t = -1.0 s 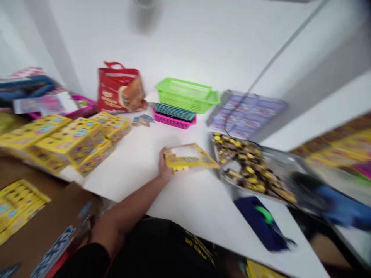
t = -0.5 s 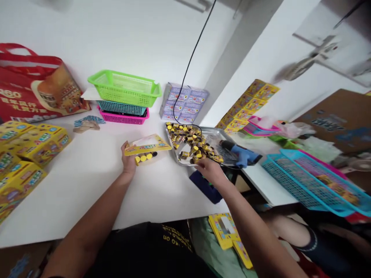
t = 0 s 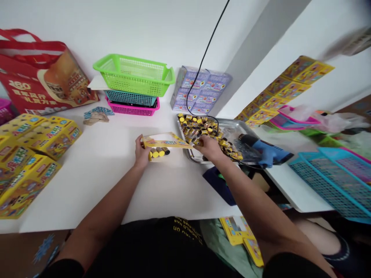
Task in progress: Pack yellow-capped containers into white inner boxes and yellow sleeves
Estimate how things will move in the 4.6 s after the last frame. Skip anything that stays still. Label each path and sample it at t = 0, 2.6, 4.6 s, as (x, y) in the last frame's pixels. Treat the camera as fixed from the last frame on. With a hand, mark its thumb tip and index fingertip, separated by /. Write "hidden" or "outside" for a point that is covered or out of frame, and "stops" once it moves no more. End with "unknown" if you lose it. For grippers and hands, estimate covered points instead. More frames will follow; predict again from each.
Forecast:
left hand: (152, 142)/(142, 136) (152, 150)/(142, 139) (146, 148)/(139, 139)
right hand: (195, 148)/(197, 145) (169, 152)/(162, 148) (152, 164)/(146, 162)

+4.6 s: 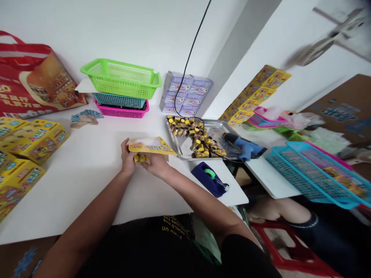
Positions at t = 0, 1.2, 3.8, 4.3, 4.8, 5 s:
open yellow box with white interior: (148, 150) (151, 151) hidden hidden hidden (137, 145)
right hand: (143, 164)/(137, 162) (142, 151)/(139, 148) unknown

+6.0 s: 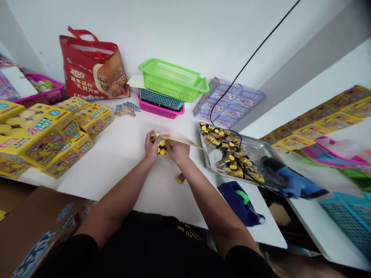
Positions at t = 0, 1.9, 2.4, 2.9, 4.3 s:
open yellow box with white interior: (173, 145) hidden (188, 157) (192, 161) (189, 160)
yellow-capped brown container: (180, 178) (193, 171) hidden hidden hidden
yellow-capped brown container: (154, 137) hidden (167, 147) (173, 150) (170, 149)
right hand: (170, 146)/(169, 143) (192, 170)/(193, 166) (192, 155)/(194, 155) (192, 155)/(192, 151) (192, 157)/(191, 151)

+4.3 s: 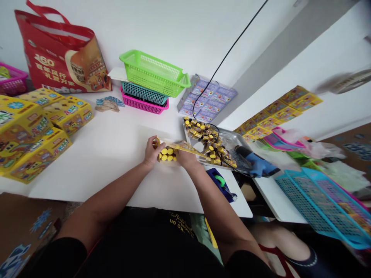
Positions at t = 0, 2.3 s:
open yellow box with white interior: (174, 152) (166, 146)
left hand: (164, 144)/(157, 138) (152, 134)/(147, 132)
right hand: (177, 150)/(176, 144) (192, 130)/(194, 133)

